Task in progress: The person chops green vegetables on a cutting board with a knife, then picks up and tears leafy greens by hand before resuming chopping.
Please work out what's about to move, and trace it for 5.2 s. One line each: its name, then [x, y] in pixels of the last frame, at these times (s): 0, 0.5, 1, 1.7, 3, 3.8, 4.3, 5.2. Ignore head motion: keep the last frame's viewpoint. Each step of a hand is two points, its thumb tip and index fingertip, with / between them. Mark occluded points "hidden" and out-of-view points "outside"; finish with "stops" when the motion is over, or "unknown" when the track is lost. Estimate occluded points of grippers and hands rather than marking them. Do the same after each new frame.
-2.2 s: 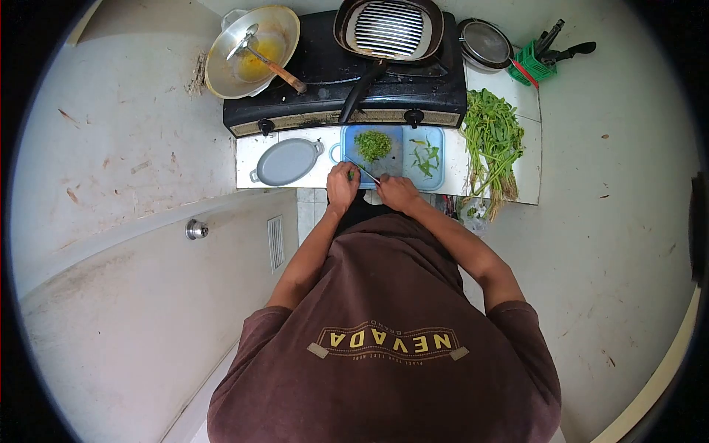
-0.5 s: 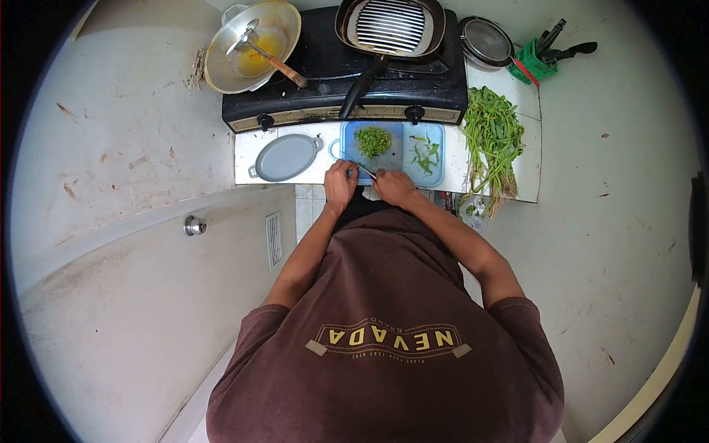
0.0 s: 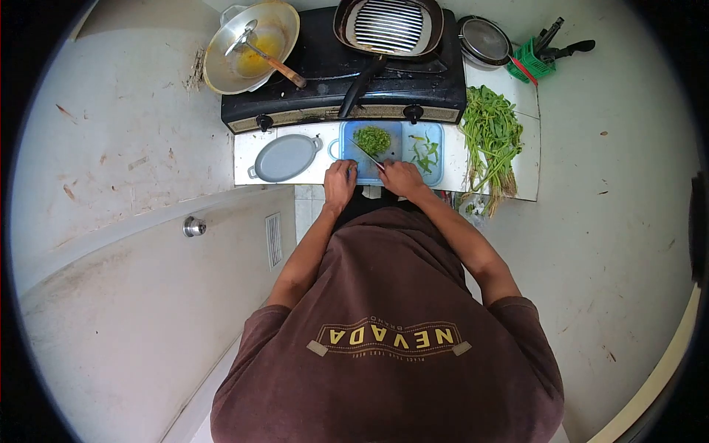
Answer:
kitchen knife with dark red handle: [376, 162] [373, 171] [373, 164] [373, 168] [370, 172] stops
right hand: [381, 172]/[391, 170] [379, 179]/[388, 179] [380, 177]/[389, 175] [380, 179]/[389, 176] [375, 184]/[385, 180] stops

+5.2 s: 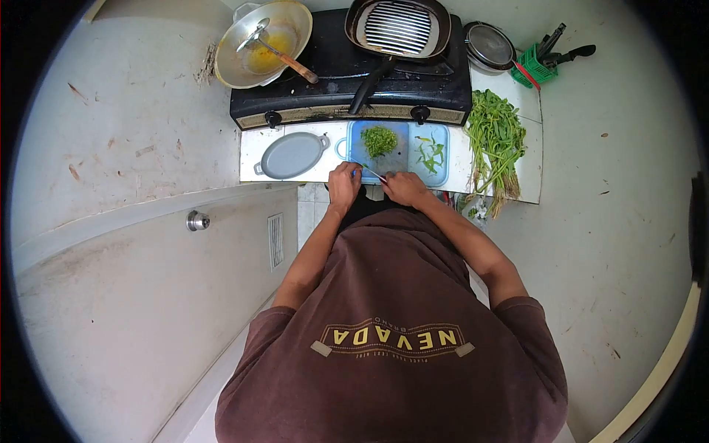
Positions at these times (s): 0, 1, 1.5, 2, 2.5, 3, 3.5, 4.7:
left hand: [358, 169]/[359, 167] [357, 171]/[359, 169] [356, 173]/[357, 171] [355, 177]/[358, 172] [355, 172]/[357, 169] [358, 172]/[343, 166] stops

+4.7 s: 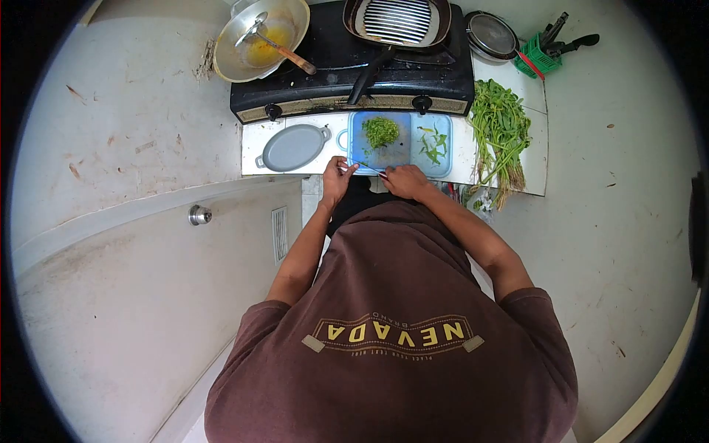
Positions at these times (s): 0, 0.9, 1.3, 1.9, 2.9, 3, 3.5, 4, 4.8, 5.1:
kitchen knife with dark red handle: [377, 171] [395, 148] [393, 152] [455, 193] [456, 195] [456, 193] [458, 196] [459, 196] [430, 162] [430, 159]
small bunch of loose green leaves: [431, 132] [431, 132] [431, 132] [431, 132] [427, 132] [427, 132] [438, 138] [442, 134] [418, 127] [409, 133]
left hand: [356, 165]/[346, 160] [376, 157]/[380, 142] [362, 149]/[365, 134] [425, 136]/[428, 133] [417, 135]/[417, 131] [417, 137]/[418, 133] [435, 138]/[441, 136] [451, 134]/[453, 133] [423, 124]/[424, 120] [410, 126]/[411, 123]
right hand: [385, 180]/[393, 174] [401, 160]/[410, 155] [401, 164]/[409, 161] [443, 198]/[447, 206] [443, 198]/[443, 206] [443, 196]/[443, 203] [444, 197]/[443, 204] [444, 197]/[444, 203] [430, 180]/[435, 171] [431, 176]/[436, 168]

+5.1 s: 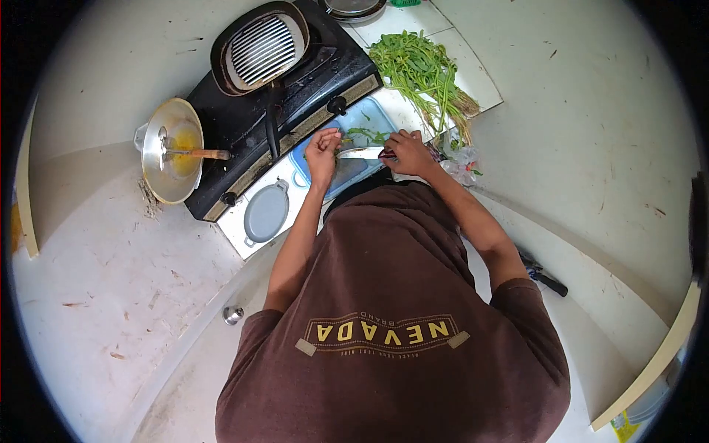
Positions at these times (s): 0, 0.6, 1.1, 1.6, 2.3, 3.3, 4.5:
kitchen knife with dark red handle: [372, 153] [372, 154] [372, 154] [372, 154] [372, 154] [372, 153] [338, 181]
small bunch of loose green leaves: [342, 140] [334, 151] [332, 150] [340, 128] [352, 128] [330, 163] [315, 184]
left hand: [338, 134]/[337, 131] [329, 142]/[329, 137] [328, 137]/[327, 133] [340, 125]/[334, 115] [351, 128]/[351, 120] [333, 156]/[333, 154] [317, 187]/[317, 183]
right hand: [389, 160]/[388, 150] [369, 133]/[368, 130] [368, 118]/[367, 116] [351, 125]/[343, 115] [359, 122]/[357, 118] [392, 158]/[385, 142] [349, 189]/[358, 179]

